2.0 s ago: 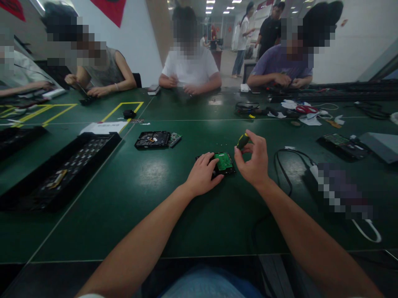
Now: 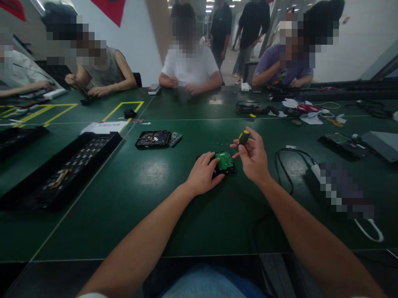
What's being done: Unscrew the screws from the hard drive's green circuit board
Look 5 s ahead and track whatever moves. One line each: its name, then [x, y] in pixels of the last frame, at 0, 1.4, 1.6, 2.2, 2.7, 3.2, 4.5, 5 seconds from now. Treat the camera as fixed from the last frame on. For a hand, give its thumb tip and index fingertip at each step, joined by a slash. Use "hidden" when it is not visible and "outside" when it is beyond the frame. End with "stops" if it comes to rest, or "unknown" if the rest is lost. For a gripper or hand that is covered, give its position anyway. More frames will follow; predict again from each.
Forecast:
right hand: [237, 146]/[246, 127] [245, 138]/[235, 140] [244, 139]/[239, 143] [247, 137]/[236, 142] [237, 144]/[235, 139] [238, 147]/[246, 128] stops

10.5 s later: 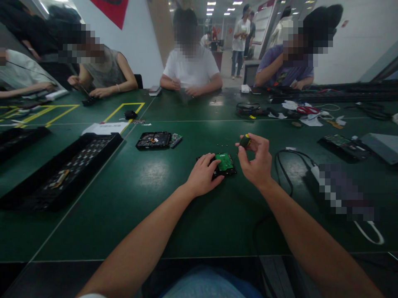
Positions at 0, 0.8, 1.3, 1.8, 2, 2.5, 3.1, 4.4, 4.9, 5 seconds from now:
black and yellow screwdriver: [243, 143] [244, 144] [245, 144] [245, 144] [250, 147] [244, 143] [242, 143] stops

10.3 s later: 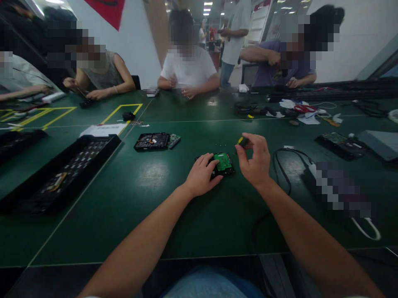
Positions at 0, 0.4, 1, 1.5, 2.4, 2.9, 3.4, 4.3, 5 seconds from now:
right hand: [239, 147]/[243, 134] [237, 147]/[243, 135] [236, 148]/[241, 135] [239, 147]/[243, 134] [236, 148]/[242, 135] [238, 148]/[242, 132] [238, 148]/[245, 130] [235, 149]/[245, 132] [248, 137]/[245, 133]

